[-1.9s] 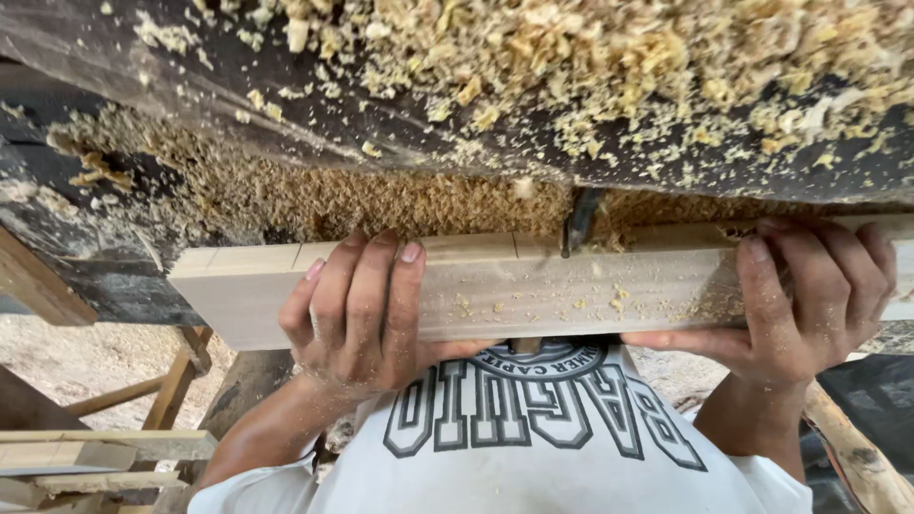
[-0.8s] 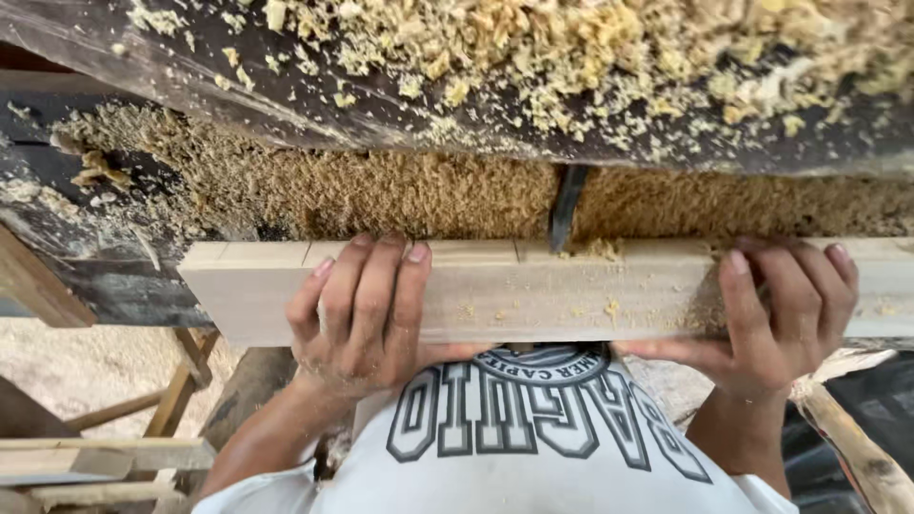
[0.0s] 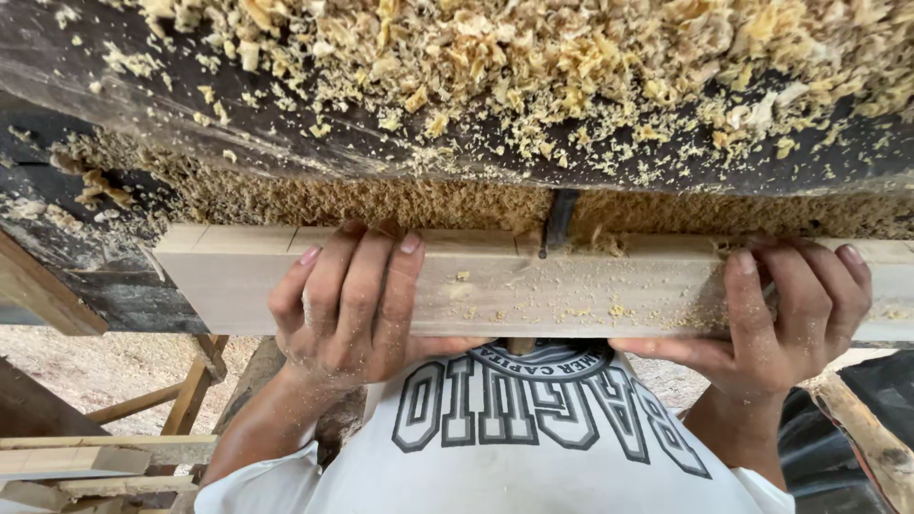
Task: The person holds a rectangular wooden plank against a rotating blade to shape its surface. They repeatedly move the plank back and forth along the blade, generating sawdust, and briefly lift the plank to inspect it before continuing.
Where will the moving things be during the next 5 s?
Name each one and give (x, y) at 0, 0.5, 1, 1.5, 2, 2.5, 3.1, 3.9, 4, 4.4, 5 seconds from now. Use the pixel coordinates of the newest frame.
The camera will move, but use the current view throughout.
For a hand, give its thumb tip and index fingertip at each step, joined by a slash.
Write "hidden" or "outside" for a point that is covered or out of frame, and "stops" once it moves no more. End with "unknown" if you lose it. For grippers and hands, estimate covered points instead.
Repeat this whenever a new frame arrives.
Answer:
light rectangular wooden plank: (600, 287) (600, 273) (598, 297) (597, 294) (597, 289) (608, 263) (619, 293) (615, 285) (615, 286) (624, 278) (640, 259)
left hand: (481, 342)/(409, 239) (498, 329)/(409, 233) (464, 354)/(384, 256) (456, 345)/(378, 253) (447, 337)/(372, 235) (467, 328)/(363, 240) (468, 350)/(394, 260) (474, 343)/(394, 253) (472, 337)/(393, 252) (466, 325)/(380, 221) (507, 326)/(425, 231)
right hand: (618, 342)/(724, 248) (649, 317)/(757, 213) (646, 336)/(743, 241) (644, 349)/(745, 252) (638, 336)/(752, 237) (666, 307)/(772, 202) (665, 334)/(768, 239) (672, 337)/(766, 245) (672, 339)/(769, 243) (664, 322)/(785, 224) (670, 295)/(789, 188)

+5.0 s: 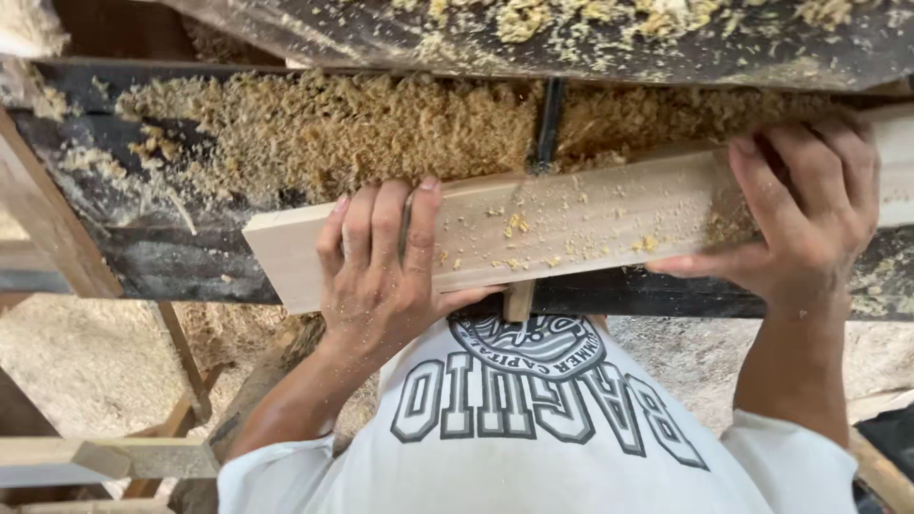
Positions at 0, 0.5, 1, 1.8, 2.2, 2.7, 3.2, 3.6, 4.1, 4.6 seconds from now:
light rectangular wooden plank: (614, 214) (574, 224) (599, 232) (559, 226) (576, 259) (615, 245) (611, 234) (616, 225) (627, 218) (624, 254)
left hand: (500, 288)/(427, 185) (433, 299)/(357, 190) (438, 255)/(395, 124) (427, 279)/(368, 176) (387, 300)/(313, 208) (404, 253)/(379, 216) (394, 229)/(377, 200) (392, 221)/(373, 194) (392, 195)/(370, 168) (398, 237)/(389, 216)
right hand: (646, 258)/(731, 150) (579, 282)/(654, 172) (585, 295)/(683, 199) (604, 279)/(686, 174) (621, 313)/(692, 212) (566, 320)/(652, 213) (559, 311)/(647, 209) (559, 307)/(652, 199) (563, 293)/(661, 180) (572, 294)/(660, 189)

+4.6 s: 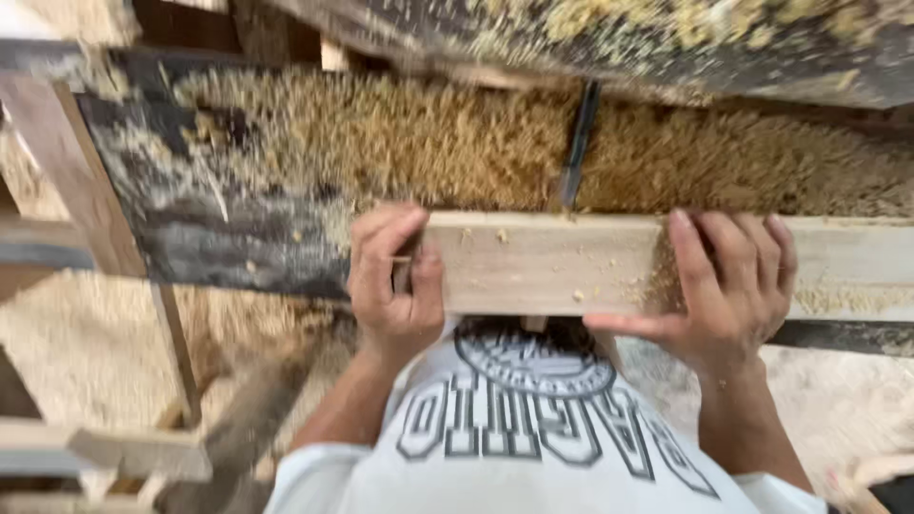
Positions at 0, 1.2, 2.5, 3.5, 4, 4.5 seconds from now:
light rectangular wooden plank: (643, 266) (641, 227) (649, 239) (655, 220) (656, 254) (661, 240)
left hand: (423, 237)/(417, 215) (438, 216)/(425, 197) (449, 225)/(438, 207) (448, 197)/(433, 174) (461, 230)/(451, 209) (461, 226)/(450, 205)
right hand: (587, 307)/(676, 208) (593, 324)/(684, 210) (598, 334)/(693, 224) (608, 308)/(706, 192) (614, 315)/(706, 223) (610, 332)/(707, 225)

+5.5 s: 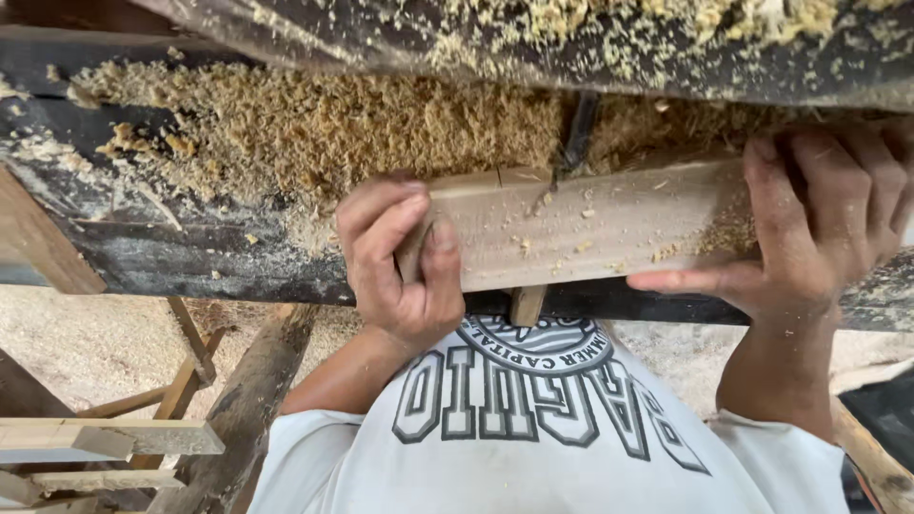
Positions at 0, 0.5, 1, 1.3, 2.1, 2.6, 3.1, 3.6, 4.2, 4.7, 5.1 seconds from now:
light rectangular wooden plank: (678, 217) (676, 255) (683, 245) (682, 237) (689, 262) (689, 249) (694, 232) (712, 220) (709, 258) (708, 248) (714, 247)
left hand: (438, 225)/(416, 203) (452, 242)/(439, 225) (452, 229)/(437, 213) (455, 221)/(438, 201) (466, 244)/(457, 228) (464, 236)/(457, 223) (471, 224)/(461, 212) (466, 209)/(460, 192) (490, 247)/(484, 237) (489, 236)/(485, 224) (490, 232)/(483, 217)
right hand: (642, 287)/(744, 169) (623, 321)/(732, 212) (623, 322)/(732, 209) (619, 313)/(737, 201) (636, 305)/(752, 199) (631, 318)/(748, 211) (641, 318)/(753, 199) (657, 292)/(772, 179) (658, 310)/(778, 208) (658, 323)/(774, 209) (654, 319)/(771, 207)

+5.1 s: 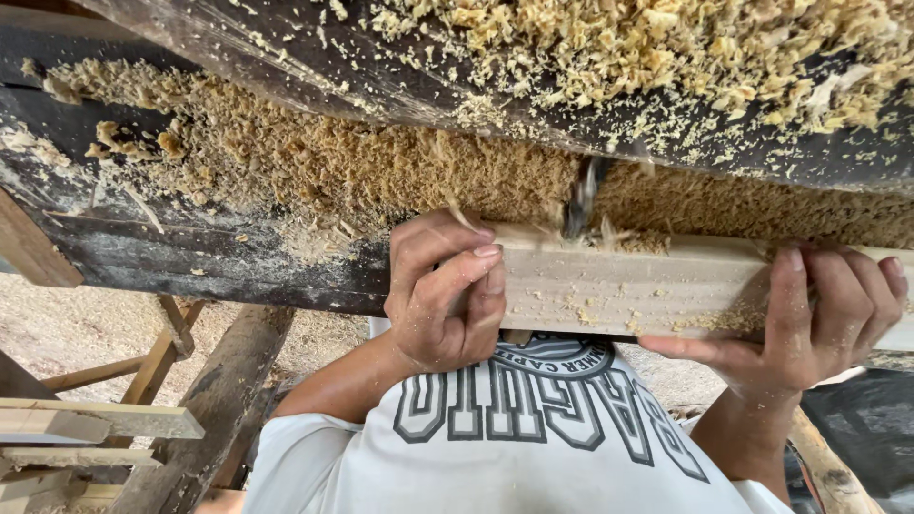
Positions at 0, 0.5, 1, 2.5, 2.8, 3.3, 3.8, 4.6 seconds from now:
light rectangular wooden plank: (711, 290) (723, 285) (711, 287) (687, 242) (683, 247) (643, 239) (656, 247) (636, 245)
left hand: (493, 260)/(488, 250) (500, 237)/(497, 223) (559, 321)/(528, 212) (543, 302)/(520, 202) (534, 304)/(525, 200) (516, 284)/(490, 183) (523, 283)/(512, 179) (497, 273)/(477, 155)
right hand: (642, 341)/(767, 248) (638, 335)/(785, 242) (627, 283)/(770, 205) (626, 274)/(730, 192) (601, 296)/(717, 216) (568, 279)/(687, 198) (578, 276)/(703, 189) (553, 282)/(674, 199)

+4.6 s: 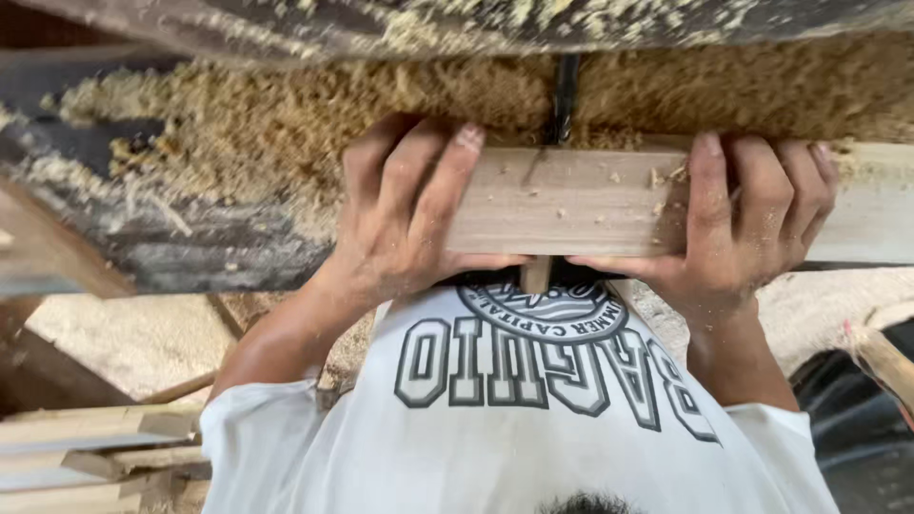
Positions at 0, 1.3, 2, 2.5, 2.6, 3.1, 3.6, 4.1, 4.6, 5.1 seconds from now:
light rectangular wooden plank: (657, 203) (688, 188) (677, 191) (746, 101) (775, 71) (707, 193) (9, 77) (177, 205) (145, 161) (145, 161)
left hand: (514, 258)/(464, 141) (521, 255)/(451, 131) (478, 256)/(402, 143) (576, 249)/(524, 108) (557, 254)/(496, 130) (445, 350)/(332, 330) (272, 341)/(159, 362) (151, 304)/(140, 313) (112, 371)/(72, 417) (96, 412)/(74, 461)
right hand: (575, 259)/(693, 144) (647, 251)/(778, 124) (623, 255)/(738, 143) (731, 184)/(877, 79) (735, 184)/(887, 78) (703, 306)/(722, 263) unknown

